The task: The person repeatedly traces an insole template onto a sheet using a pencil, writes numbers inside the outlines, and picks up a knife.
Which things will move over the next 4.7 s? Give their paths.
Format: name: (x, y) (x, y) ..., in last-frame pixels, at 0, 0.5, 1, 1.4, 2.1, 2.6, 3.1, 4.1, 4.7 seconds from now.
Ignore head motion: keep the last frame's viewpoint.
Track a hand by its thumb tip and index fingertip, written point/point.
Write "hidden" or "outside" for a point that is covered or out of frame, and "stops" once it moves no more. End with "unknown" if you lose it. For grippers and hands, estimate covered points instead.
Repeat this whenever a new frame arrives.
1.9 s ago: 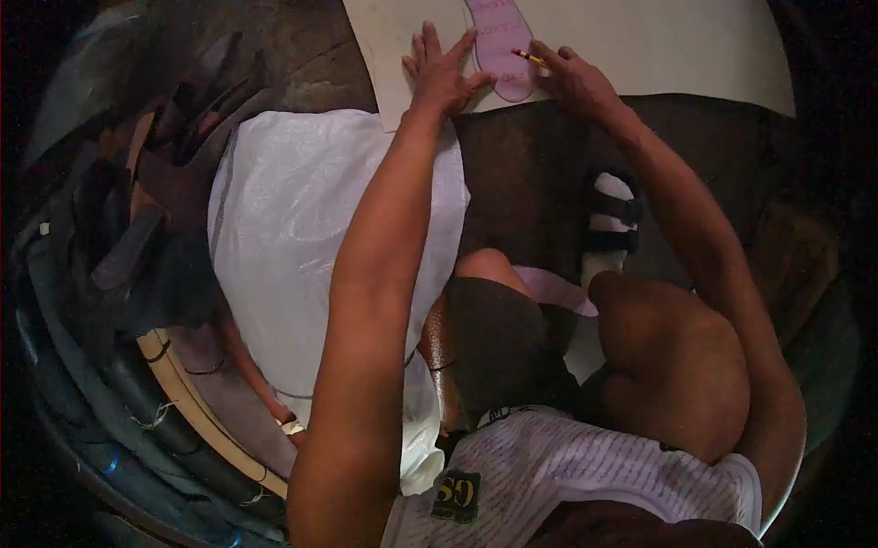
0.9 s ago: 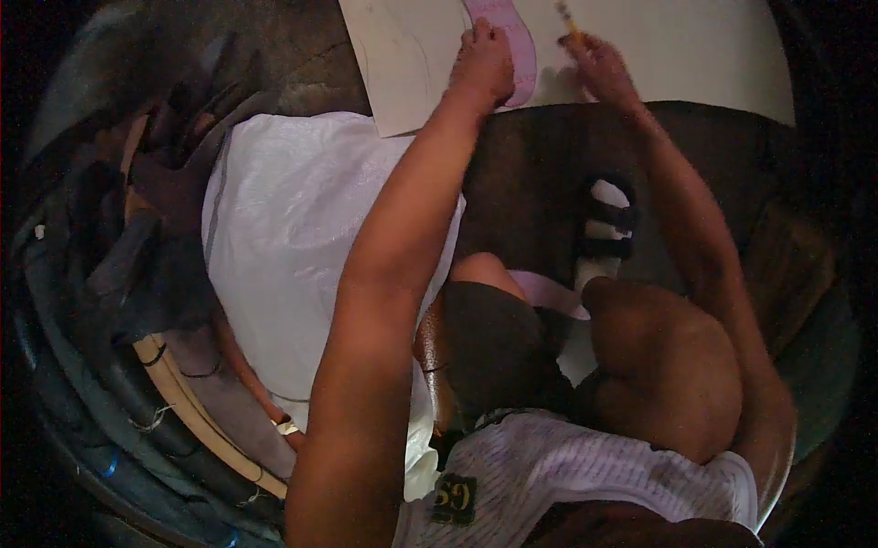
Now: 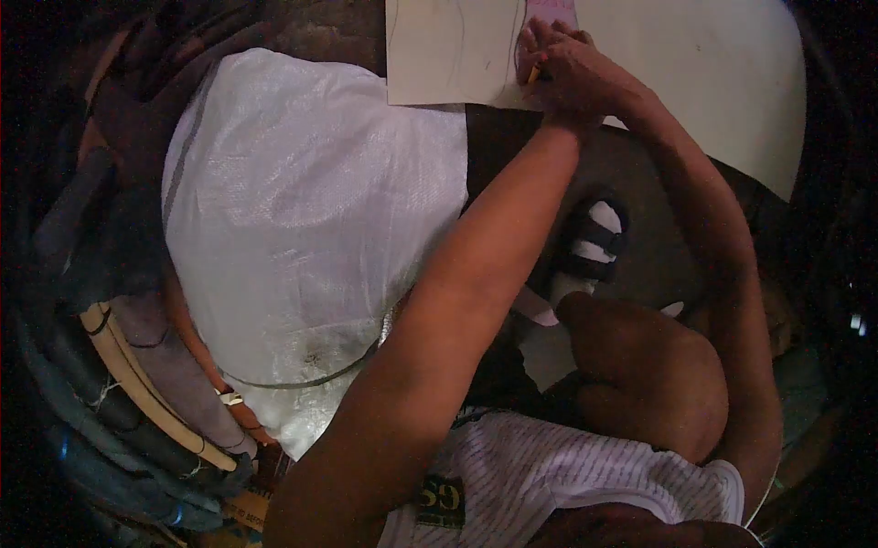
pink insole template: (551, 11) (547, 23) (551, 1) outside outside outside outside (548, 33) (619, 59)
yellow pencil: (534, 74) (522, 20) outside outside outside outside (599, 11) (636, 100) (652, 64)
left hand: (592, 59)/(569, 32) (590, 50)/(568, 20) (576, 35)/(557, 10) (564, 21)/outside (570, 35)/outside (555, 36)/(549, 4) (567, 40)/(555, 6) (536, 44)/(509, 8) (581, 58)/(579, 6)
right hand: (533, 72)/(534, 66) (530, 25)/(533, 20) outside outside outside outside (593, 11)/outside (627, 99)/(618, 106) (634, 67)/(630, 64)

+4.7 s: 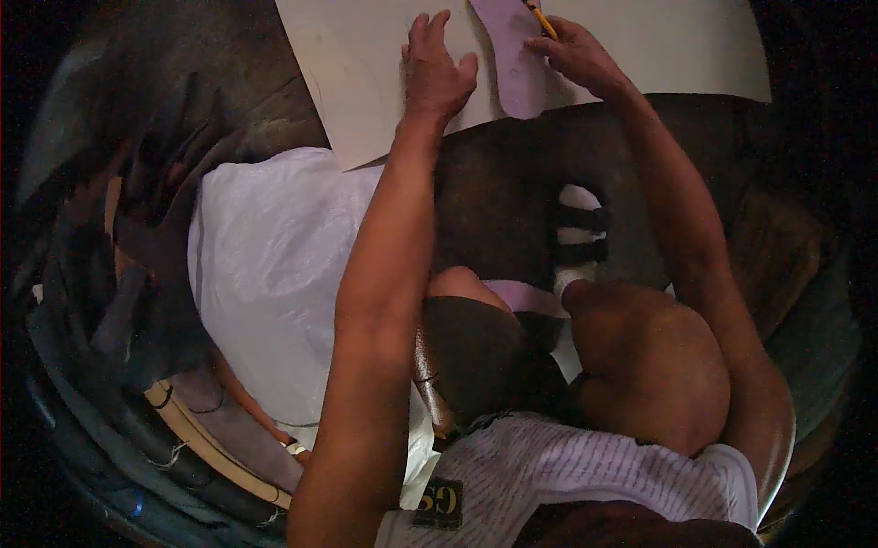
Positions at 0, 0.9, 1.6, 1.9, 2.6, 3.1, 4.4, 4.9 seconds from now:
pink insole template: (513, 38) (508, 36) (507, 31) (506, 31) (506, 31) (508, 35) (502, 16) (500, 10)
yellow pencil: (546, 25) (545, 33) (536, 80) (537, 80) (536, 76) (542, 73) outside outside
right hand: (527, 39)/(529, 36) (529, 51)/(538, 24) (538, 107)/(535, 57) (537, 105)/(535, 57) (538, 103)/(534, 55) (554, 96)/(535, 52) outside outside

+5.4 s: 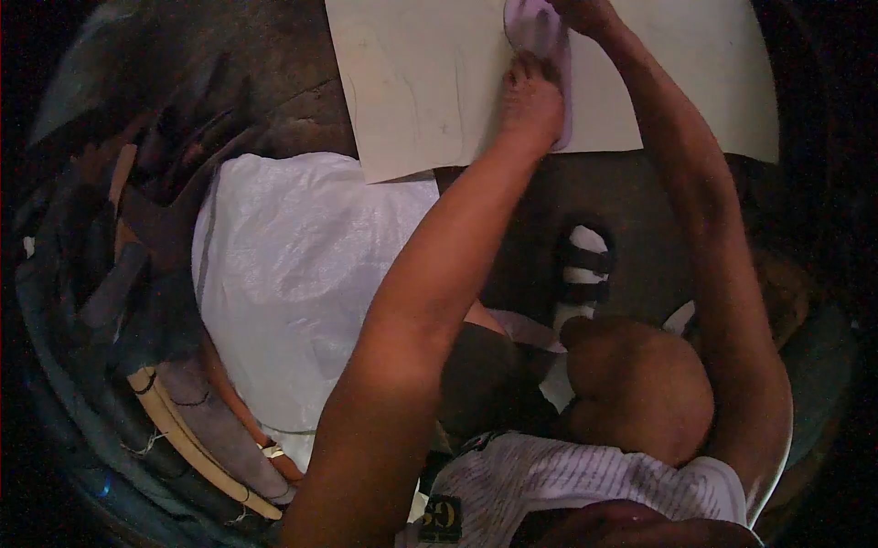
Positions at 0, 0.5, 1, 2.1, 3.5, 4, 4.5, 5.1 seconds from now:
pink insole template: (543, 47) (544, 49) (543, 50) (544, 49) (555, 62) (550, 58) (546, 59) (517, 70)
yellow pencil: (570, 42) (594, 51) (580, 189) (518, 72) (574, 153) (582, 124) (616, 137) (648, 152)
large cream sheet: (573, 75) (573, 75) (573, 75) (573, 75) (573, 75) (573, 75) (573, 75) (594, 92)
left hand: (547, 99)/(541, 64) (548, 108)/(542, 64) (554, 101)/(550, 66) (567, 102)/(547, 70) (549, 106)/(544, 64) (551, 106)/(548, 70) (567, 118)/(554, 71) (521, 106)/(496, 70)
right hand: outside (582, 48)/(579, 37) (569, 177)/(564, 161) (499, 92)/(511, 79) (591, 155)/(577, 146) (588, 102)/(584, 111) (645, 24)/(650, 38) (634, 154)/(623, 120)

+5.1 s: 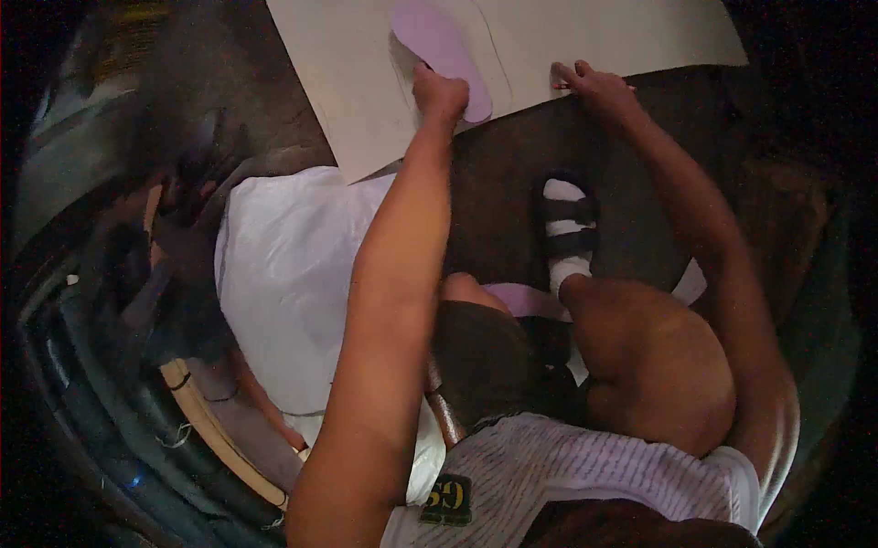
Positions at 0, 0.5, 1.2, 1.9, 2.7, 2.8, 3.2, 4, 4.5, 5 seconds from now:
pink insole template: (444, 53) (326, 37) (368, 97) (477, 52) stops
yellow pencil: (597, 85) (603, 73) (546, 99) (517, 56) (501, 63) (501, 63) (502, 66) (500, 69) (501, 74) (535, 26)
large cream sheet: (516, 47) (508, 34) (491, 51) (497, 70) stops
left hand: (457, 82)/(428, 61) (340, 74)/(329, 65) (356, 72)/(344, 63) (449, 104)/(423, 67) (471, 112)/(451, 67) (473, 112)/(453, 67) (472, 112)/(451, 67) (473, 111)/(435, 58) (468, 111)/(449, 65) (490, 92)/(477, 68)
right hand: (585, 92)/(560, 64) (604, 77)/(594, 59) (523, 112)/(521, 109) (498, 66)/(500, 59) (497, 77)/(495, 52) (500, 78)/(498, 52) (504, 81)/(498, 53) (501, 91)/(494, 59) (503, 97)/(491, 59) outside

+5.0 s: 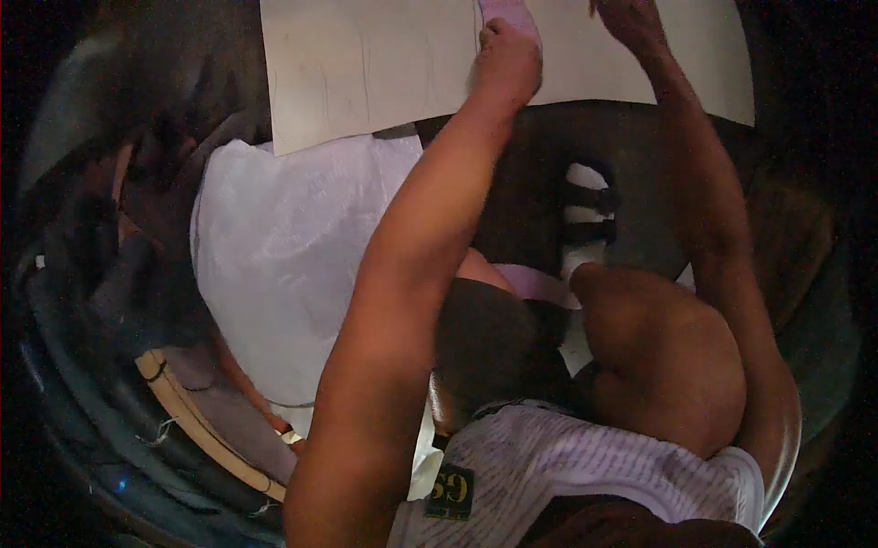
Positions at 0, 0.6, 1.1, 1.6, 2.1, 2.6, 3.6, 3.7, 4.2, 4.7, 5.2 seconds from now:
pink insole template: (509, 16) (503, 19) (504, 26) (504, 3) outside (505, 0) (515, 12) (513, 12) (508, 29) (609, 62) (576, 38)
yellow pencil: (593, 7) (491, 66) (483, 23) outside outside outside (553, 77) (549, 144) (617, 82) (634, 30) (604, 20)
left hand: (523, 65)/(511, 37) (556, 51)/(525, 31) (555, 49)/(522, 30) (539, 47)/(509, 28) (541, 43)/(514, 12) (536, 46)/(515, 24) (516, 47)/(516, 24) (525, 51)/(517, 22) (498, 46)/(465, 7) (558, 22)/(565, 12) (555, 80)/(537, 17)
right hand: outside (491, 73)/(494, 67) (488, 28)/(489, 19) outside outside outside (558, 98)/(557, 88) (557, 132)/(555, 131) (608, 80)/(601, 89) (622, 31)/(606, 45) (585, 19)/(583, 11)

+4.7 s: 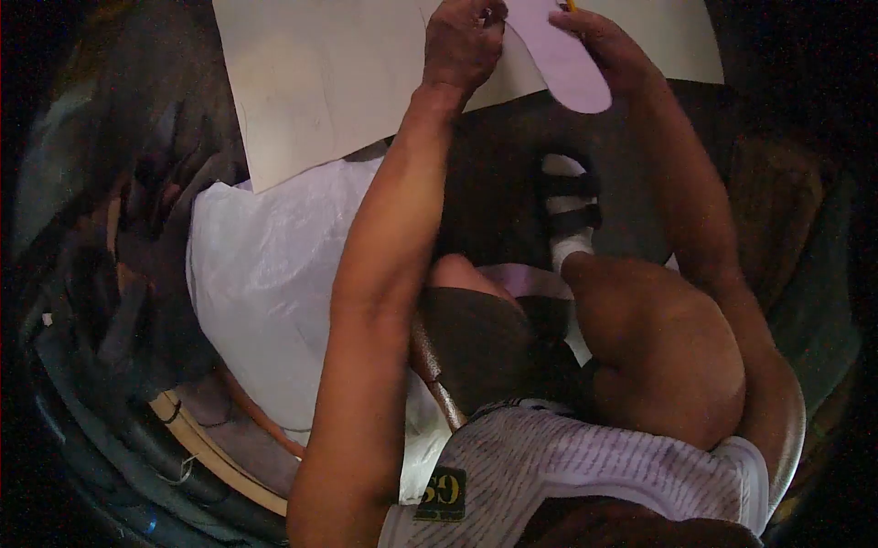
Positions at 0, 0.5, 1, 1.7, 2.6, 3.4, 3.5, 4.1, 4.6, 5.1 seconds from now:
pink insole template: (551, 44) (519, 28) (513, 23) (513, 20) (514, 18) (516, 16) (515, 10) (504, 1) outside outside
yellow pencil: (571, 5) (544, 4) (537, 4) (552, 37) (541, 62) (592, 28) outside outside outside hidden
left hand: (492, 16)/(496, 4) (508, 73)/(479, 16) (507, 71)/(488, 18) (507, 73)/(488, 20) (510, 72)/(488, 18) (518, 62)/(504, 11) (518, 53)/(504, 11) (521, 43)/(507, 9) (519, 42)/(506, 12) (521, 34)/(504, 8)
right hand: (557, 10)/(548, 28) (524, 6)/outside (520, 11)/outside (539, 52)/(542, 22) (541, 83)/(542, 48) (575, 6)/(574, 5) outside outside outside outside

